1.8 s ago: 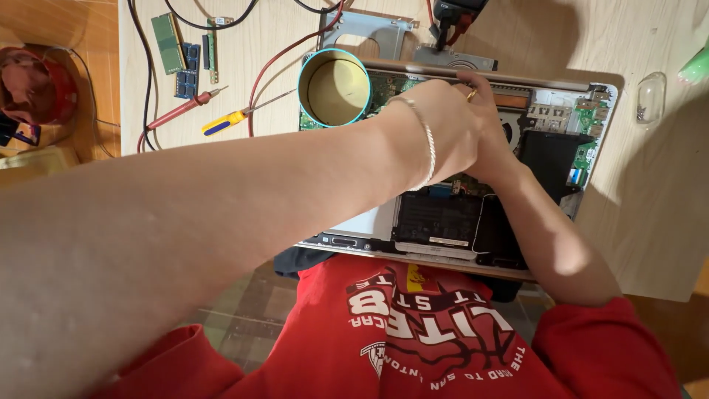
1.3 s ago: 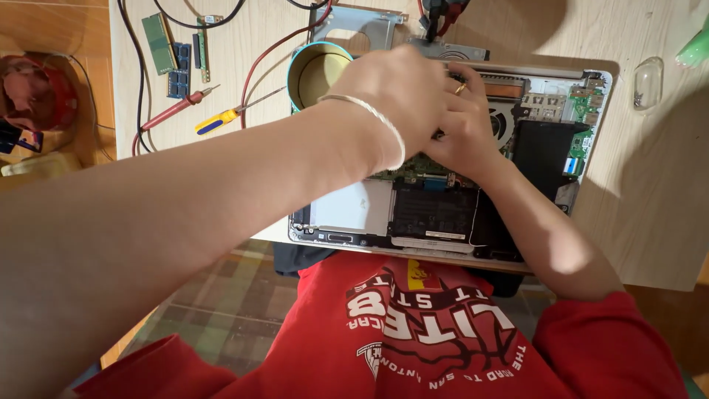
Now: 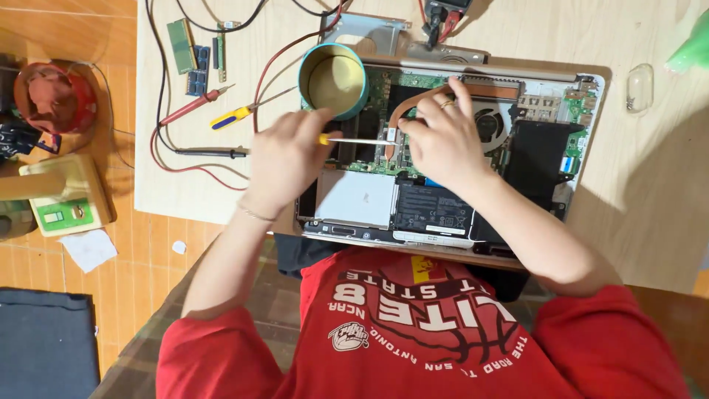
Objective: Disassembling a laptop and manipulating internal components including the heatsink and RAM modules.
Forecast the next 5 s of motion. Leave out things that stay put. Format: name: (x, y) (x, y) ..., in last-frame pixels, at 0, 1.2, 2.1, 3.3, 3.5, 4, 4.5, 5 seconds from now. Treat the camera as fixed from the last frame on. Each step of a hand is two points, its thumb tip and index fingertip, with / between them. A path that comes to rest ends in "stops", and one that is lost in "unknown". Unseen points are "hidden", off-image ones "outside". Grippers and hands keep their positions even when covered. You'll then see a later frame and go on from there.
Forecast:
teal round tin can: (333, 82) (407, 133) (407, 138) (446, 69) stops
yellow and red screwdriver: (337, 140) (333, 222) (356, 188) (351, 198) (353, 197) (355, 198) (355, 200) (329, 184)
left hand: (326, 131)/(324, 112) (315, 249)/(311, 230) (354, 205)/(343, 187) (344, 209)/(342, 195) (347, 210)/(344, 197) (348, 211)/(345, 199) (348, 213)/(346, 201) (313, 198)/(317, 181)
right hand: (412, 131)/(403, 128) (395, 155)/(452, 108) (397, 153)/(439, 118) (439, 111)/(477, 47) (424, 137)/(423, 137) (415, 168)/(408, 161) (412, 177)/(410, 174) (414, 172)/(402, 171)

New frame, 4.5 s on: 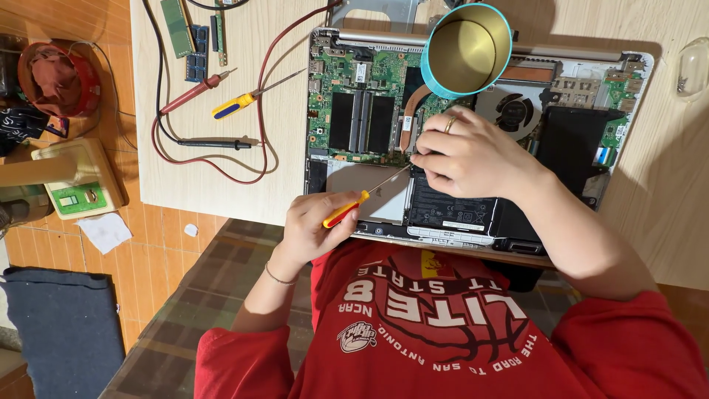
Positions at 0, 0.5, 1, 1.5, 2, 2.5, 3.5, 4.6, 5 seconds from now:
yellow and red screwdriver: (363, 196) (336, 183) (373, 181) (390, 173) hidden hidden hidden hidden hidden
left hand: (356, 210)/(353, 198) (319, 198)/(323, 179) (375, 185)/(364, 179) (392, 182)/(368, 188) (402, 182)/(400, 174) (428, 182)/(446, 169) (417, 185)/(420, 173) (414, 169)/(411, 170) (407, 202)/(404, 206)
right hand: (424, 171)/(423, 167) (427, 165)/(414, 164) (432, 161)/(420, 162) (432, 164)/(418, 162) (435, 168)/(435, 159) (438, 174)/(432, 158) (441, 174)/(439, 160) (418, 167)/(425, 156) (425, 169)/(427, 160)

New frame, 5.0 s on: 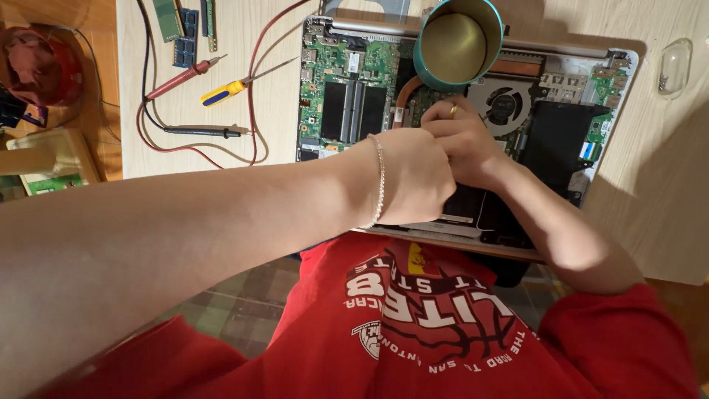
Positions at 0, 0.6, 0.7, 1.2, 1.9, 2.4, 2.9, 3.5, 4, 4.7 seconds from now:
teal round tin can: (459, 44) (459, 44) (459, 44) (459, 44) (459, 44) (465, 44) outside outside stops
yellow and red screwdriver: hidden hidden hidden (357, 113) (290, 88) (269, 148) (283, 150) (370, 173) (388, 158) hidden
left hand: (400, 191)/(398, 196) (387, 147)/(387, 147) (379, 146)/(382, 148) (322, 128)/(320, 124) (296, 91)/(280, 64) (278, 155)/(261, 154) (289, 169)/(273, 155) (374, 177)/(355, 167) (398, 160)/(377, 153) (424, 163)/(419, 176)
right hand: (418, 161)/(420, 152) (415, 153)/(416, 146) (420, 154)/(417, 144) (415, 155)/(410, 149) (405, 155)/(410, 153) (437, 98)/outside (555, 4)/outside (445, 117)/(446, 106) (427, 145)/(421, 136) (420, 155)/(426, 140)

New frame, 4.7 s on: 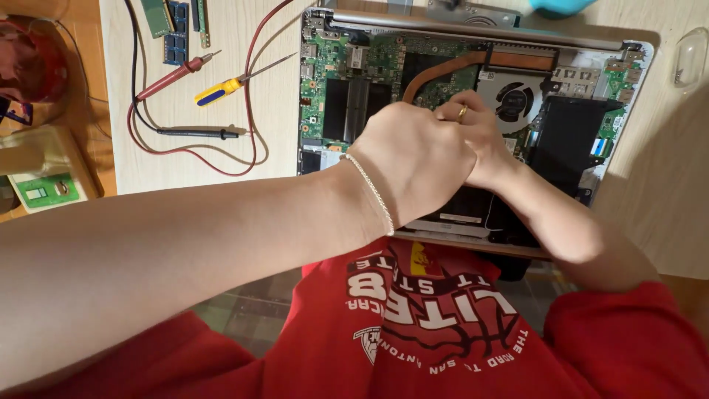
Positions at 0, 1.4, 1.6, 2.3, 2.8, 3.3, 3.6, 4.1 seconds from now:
yellow and red screwdriver: hidden hidden hidden hidden (324, 132) (326, 148) (329, 150) (366, 170)
left hand: (430, 165)/(425, 177) (412, 181)/(413, 178) (414, 159)/(412, 167) (339, 125)/(358, 111) (325, 141)/(321, 130) (329, 159)/(325, 146) (331, 160)/(326, 148) (364, 181)/(364, 160)
right hand: (425, 153)/(431, 138) (428, 164)/(424, 154) (426, 163)/(426, 155) (439, 168)/(429, 153) (424, 184)/(409, 149) (426, 189)/(426, 158) (428, 196)/(450, 165) (465, 175)/(465, 159)

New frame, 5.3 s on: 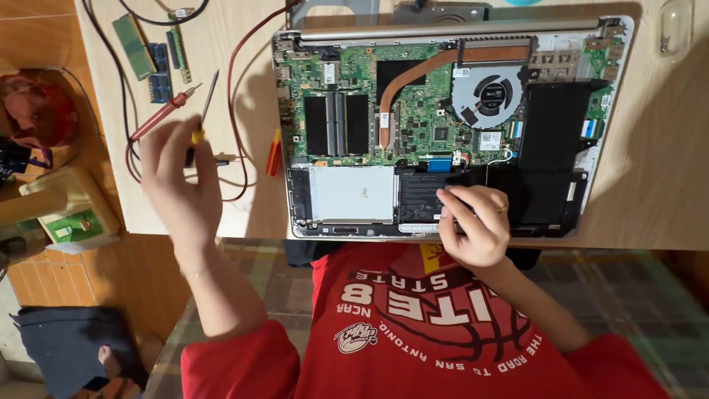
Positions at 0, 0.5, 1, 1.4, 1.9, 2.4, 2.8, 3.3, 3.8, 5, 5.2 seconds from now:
yellow and blue screwdriver: (198, 134) (399, 178) (398, 185) (397, 184) (399, 185) (395, 186) (395, 188) (402, 186) (403, 188) (358, 196) (360, 196)
left hand: (205, 146)/(205, 125) (386, 197)/(392, 176) (382, 207)/(393, 186) (382, 205)/(393, 184) (383, 205)/(394, 184) (379, 207)/(389, 186) (380, 207)/(387, 188) (388, 208)/(401, 183) (385, 211)/(404, 184) (355, 198)/(366, 179) (354, 200)/(364, 183)
right hand: (445, 207)/(439, 193) (433, 194)/(445, 163) (432, 193)/(440, 163) (436, 194)/(439, 169) (437, 195)/(440, 168) (442, 196)/(440, 172) (444, 195)/(442, 168) (442, 197)/(439, 167) (442, 195)/(440, 164) (431, 175)/(434, 145) (454, 160)/(453, 139)

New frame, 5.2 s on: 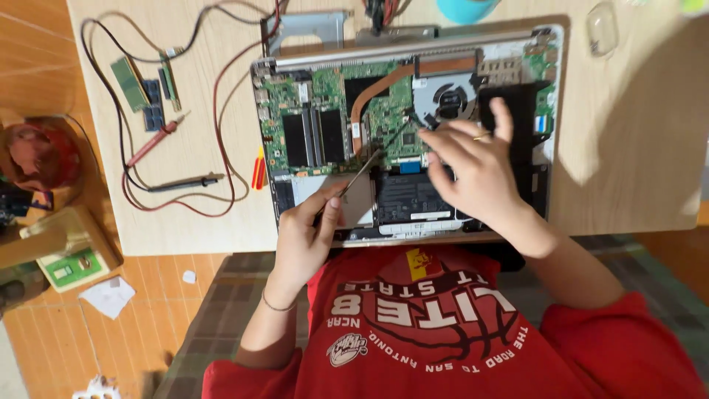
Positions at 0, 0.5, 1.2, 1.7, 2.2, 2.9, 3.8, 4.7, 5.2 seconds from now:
yellow and red screwdriver: (260, 161) (260, 161) (260, 161) (260, 161) (260, 161) (260, 161) (235, 175) (336, 174) hidden
yellow and blue screwdriver: (340, 194) (298, 192) (293, 189) (322, 166) (248, 148) (237, 145) (218, 154) stops
left hand: (335, 199)/(344, 183) (298, 198)/(302, 182) (297, 200)/(292, 175) (319, 179)/(318, 157) (264, 150)/(253, 142) (245, 163)/(237, 150) (235, 183)/(232, 163) (339, 182)/(311, 197) (356, 192)/(356, 191)
right hand: (427, 156)/(422, 136) (438, 129)/(425, 128) (385, 138)/(364, 128) (375, 140)/(365, 123) (374, 137)/(369, 120) (383, 138)/(373, 122) (378, 145)/(365, 129) (368, 159)/(359, 140) (372, 179)/(364, 156)

